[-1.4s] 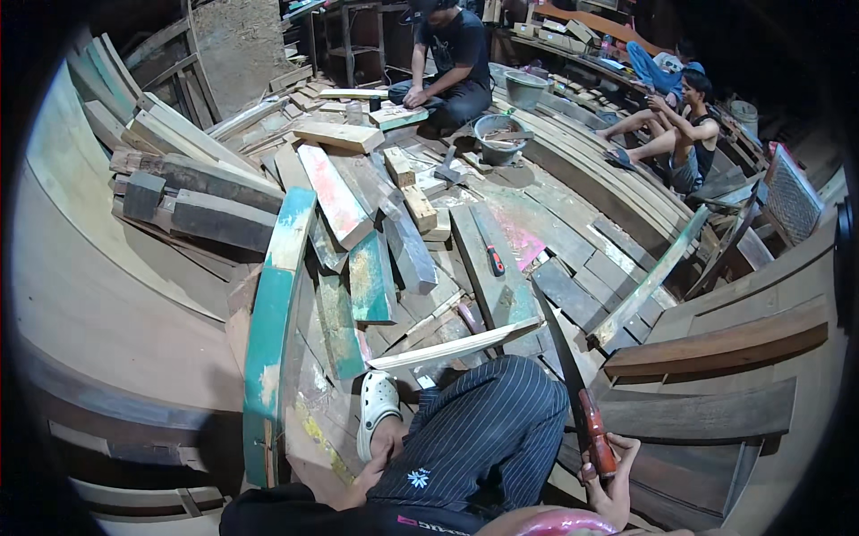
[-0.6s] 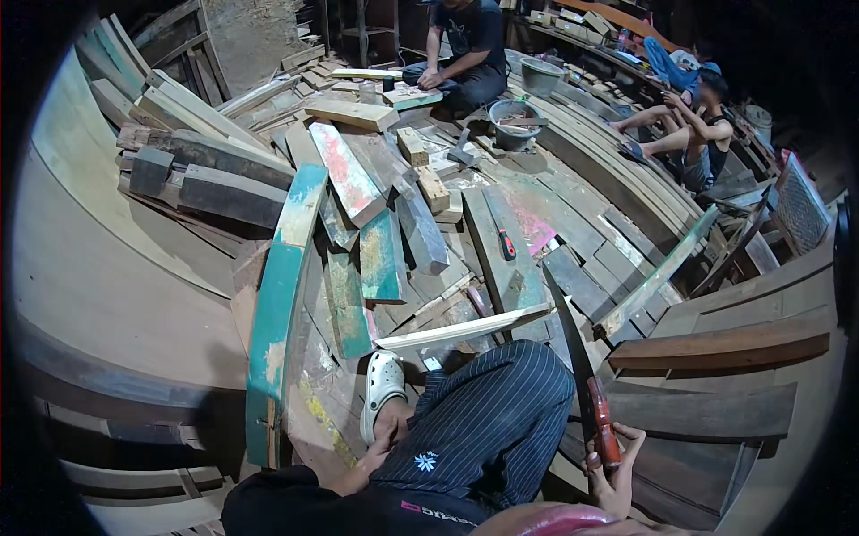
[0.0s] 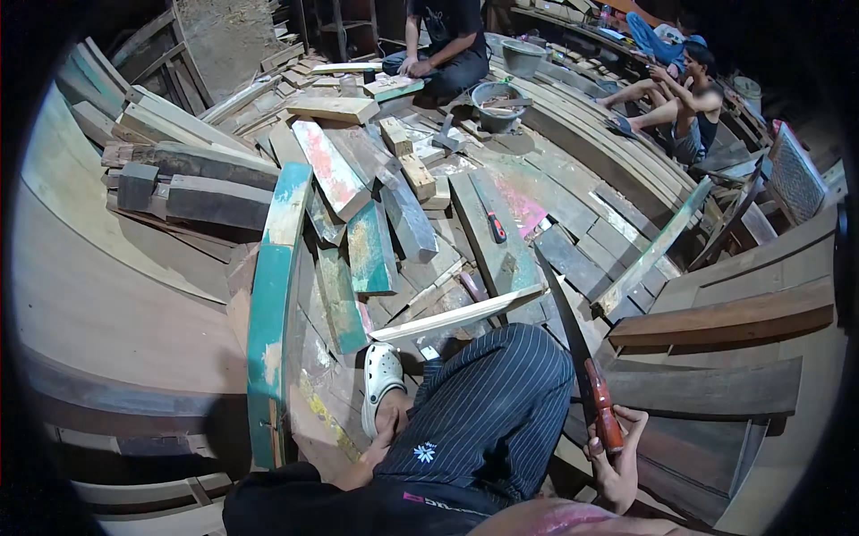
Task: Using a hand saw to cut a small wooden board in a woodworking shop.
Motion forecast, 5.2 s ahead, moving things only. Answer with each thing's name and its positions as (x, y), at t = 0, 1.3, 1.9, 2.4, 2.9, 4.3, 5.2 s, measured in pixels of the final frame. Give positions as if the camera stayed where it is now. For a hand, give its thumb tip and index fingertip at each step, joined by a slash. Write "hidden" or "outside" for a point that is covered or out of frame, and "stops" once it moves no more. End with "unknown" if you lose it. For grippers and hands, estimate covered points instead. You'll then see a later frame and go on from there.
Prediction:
hand saw with red-brown handle: (581, 351) (587, 354) (588, 355) (605, 325) (581, 298) (586, 352) (577, 349)
small pale wooden board: (458, 315) (458, 315) (469, 307) (497, 293) (505, 296) (480, 292) (473, 291)
left hand: (402, 417)/(406, 420) (398, 424)/(408, 428) (504, 311)/(503, 283) (489, 295)/(493, 283) (509, 309)/(495, 295) (521, 305)/(525, 282) (504, 297)/(517, 275)
right hand: (594, 432)/(618, 406) (603, 439)/(623, 414) (592, 423)/(609, 420) (613, 383)/(622, 384) (586, 346)/(597, 343) (569, 410)/(578, 414) (564, 424)/(574, 429)

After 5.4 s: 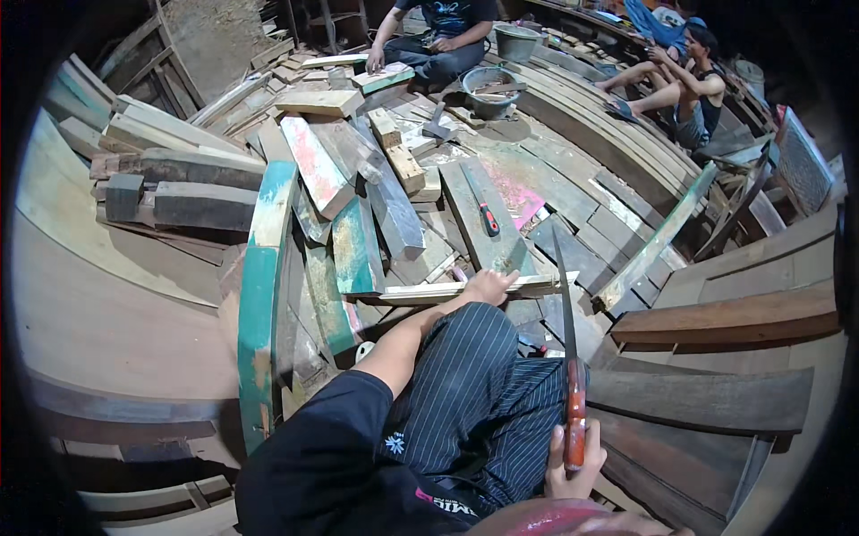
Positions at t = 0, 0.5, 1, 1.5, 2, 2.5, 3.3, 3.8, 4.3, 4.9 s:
hand saw with red-brown handle: (570, 344) (571, 344) (590, 348) (590, 356) (568, 346) (567, 336) (573, 329) (568, 331) (571, 357) (576, 380)
small pale wooden board: (463, 289) (461, 291) (464, 295) (462, 301) (460, 299) (462, 301) (454, 306) (458, 304) (486, 299) (495, 298)
left hand: (502, 290)/(514, 271) (504, 298)/(514, 282) (506, 302)/(516, 286) (510, 303)/(521, 282) (508, 291)/(515, 279) (507, 289)/(514, 281) (508, 307)/(515, 289) (515, 300)/(513, 288) (506, 296)/(508, 289) (495, 298)/(504, 286)
right hand: (559, 424)/(571, 431) (572, 421)/(580, 428) (607, 430)/(615, 426) (612, 438)/(618, 435) (566, 427)/(588, 421) (557, 411)/(567, 418) (573, 390)/(583, 394) (570, 398)/(573, 406) (548, 413)/(565, 408) (553, 446)/(568, 441)

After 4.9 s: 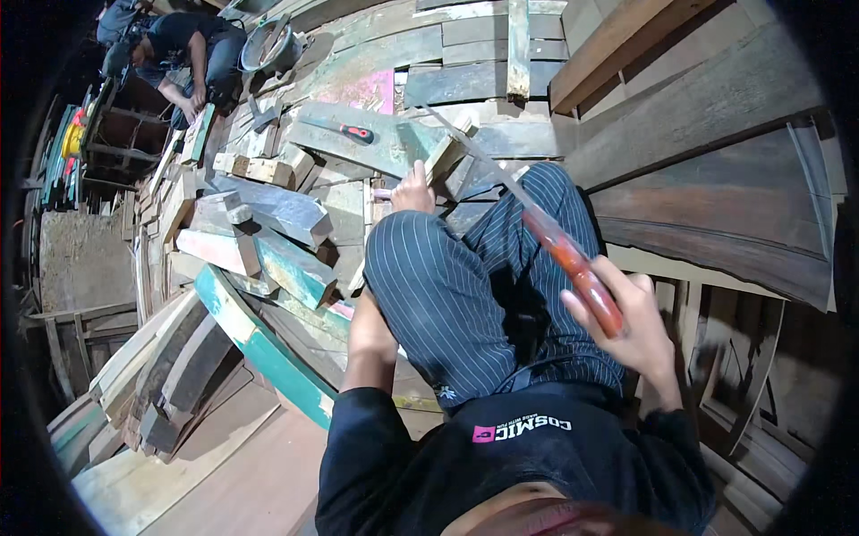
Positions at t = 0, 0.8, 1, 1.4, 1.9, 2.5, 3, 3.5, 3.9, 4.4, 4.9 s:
hand saw with red-brown handle: (526, 206) (541, 208) (468, 149) (545, 216) (492, 170) (494, 198) (477, 187) (479, 185) (499, 170) (489, 170) (463, 146)
small pale wooden board: (423, 184) (422, 190) (422, 170) (422, 184) (427, 175) (417, 201) (418, 195) (420, 193) (427, 184) (421, 194) (406, 214)
left hand: (423, 184)/(419, 168) (429, 184)/(424, 171) (415, 175)/(413, 170) (427, 184)/(417, 166) (418, 181)/(414, 171) (430, 200)/(426, 177) (424, 197)/(427, 178) (424, 191)/(425, 174) (431, 192)/(423, 172) (425, 182)/(426, 172) (438, 188)/(435, 174)
right hand: (564, 292)/(578, 273) (582, 298)/(590, 270) (506, 215)/(509, 192) (593, 310)/(608, 283) (518, 237)/(530, 219) (515, 275)/(524, 246) (494, 257)/(506, 242) (496, 257)/(510, 245) (528, 232)/(544, 223) (530, 249)/(544, 221) (496, 176)/(511, 177)

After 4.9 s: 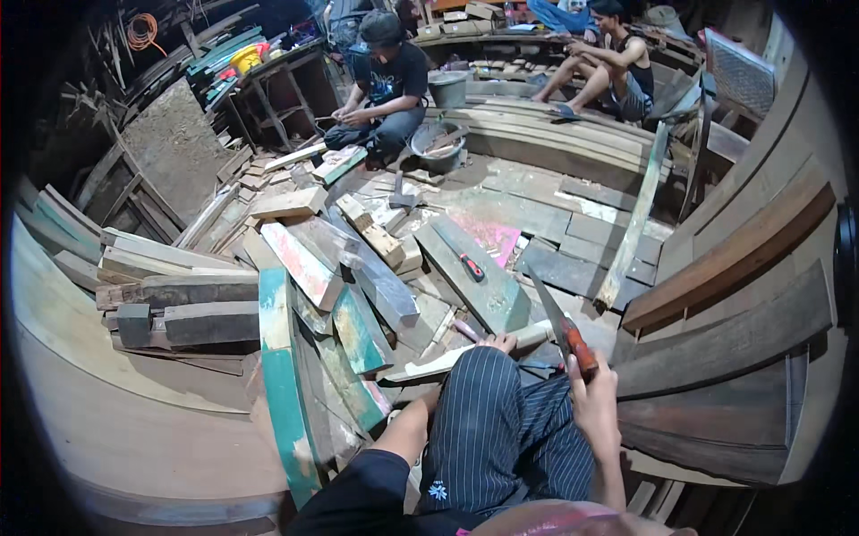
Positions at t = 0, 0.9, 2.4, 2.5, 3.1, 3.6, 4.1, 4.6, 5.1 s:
hand saw with red-brown handle: (562, 326) (553, 341) (572, 363) (559, 331) (562, 346) (586, 333) (574, 343) (552, 334) (549, 349)
small pale wooden board: (472, 351) (479, 349) (485, 346) (489, 347) (493, 340) (499, 337) (495, 341) stops
right hand: (573, 356)/(580, 361) (555, 385)/(567, 378) (569, 429)/(586, 405) (554, 373)/(566, 362) (550, 409)/(572, 390) (599, 367)/(605, 372) (582, 375)/(590, 370) (548, 366)/(560, 365) (534, 404)/(551, 393)

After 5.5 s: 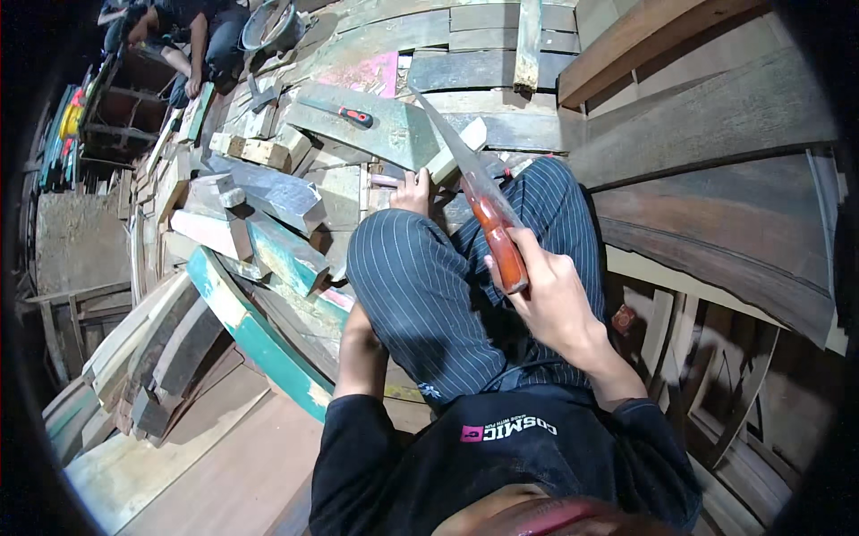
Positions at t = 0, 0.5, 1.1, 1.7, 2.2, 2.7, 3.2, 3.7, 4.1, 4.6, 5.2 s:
hand saw with red-brown handle: (476, 182) (485, 185) (513, 220) (498, 233) (569, 193) (689, 134) (727, 135) (606, 170) (586, 183) (590, 182) (509, 212)
small pale wooden board: (423, 176) (422, 185) (414, 199) (422, 207) (420, 207) (459, 163) (475, 66) (483, 126) (467, 130) (476, 128) (472, 136)
left hand: (420, 185)/(421, 168) (421, 192)/(423, 173) (438, 208)/(432, 187) (439, 208)/(438, 186) (444, 221)/(438, 182) (425, 183)/(425, 151) (451, 86)/(436, 50) (485, 143)/(497, 121) (476, 146)/(486, 123) (485, 145)/(491, 120) (456, 153)/(462, 133)
right hand: (494, 265)/(508, 233) (515, 276)/(527, 245) (541, 309)/(554, 308) (508, 337)/(528, 323) (619, 306)/(630, 295) (731, 304)/(720, 271) (736, 357)/(746, 304) (650, 372)/(640, 349) (622, 357)/(623, 344) (614, 350)/(624, 342) (566, 326)/(576, 323)

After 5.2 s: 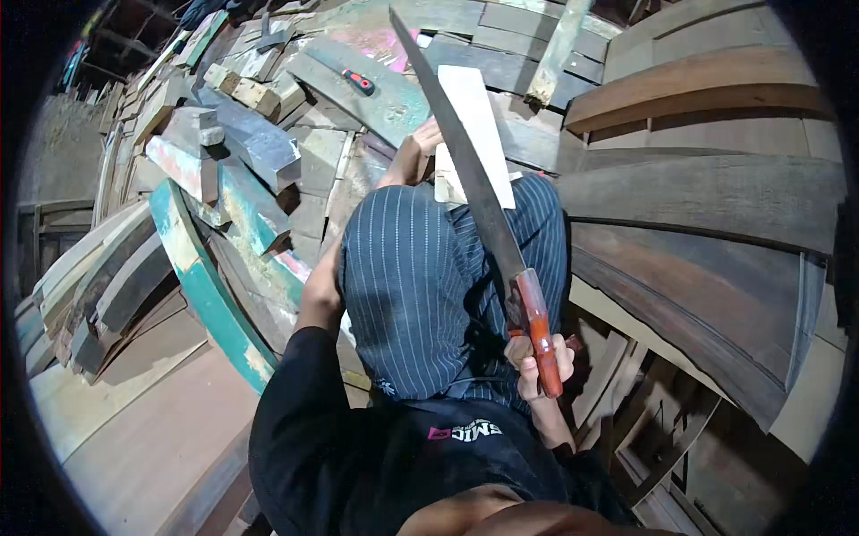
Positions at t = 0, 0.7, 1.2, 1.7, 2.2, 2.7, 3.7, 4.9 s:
hand saw with red-brown handle: (491, 221) (517, 195) (493, 198) (445, 193) (467, 194) (500, 184) (549, 184) (541, 184)
small pale wooden board: (472, 134) (435, 93) (437, 93) (437, 93) (453, 97) (470, 94) (483, 101) (389, 100)
left hand: (450, 146)/(462, 128) (411, 101)/(428, 86) (396, 113)/(398, 90) (386, 143)/(405, 150) (436, 103)/(431, 123) (472, 114)/(458, 112) (483, 96)/(470, 97) (397, 97)/(399, 93)
right hand: (522, 349)/(532, 347) (533, 314)/(540, 321) (516, 319)/(525, 324) (450, 282)/(461, 281) (467, 284)/(475, 284) (501, 290)/(507, 296) (548, 282)/(552, 293) (544, 301)/(549, 310)

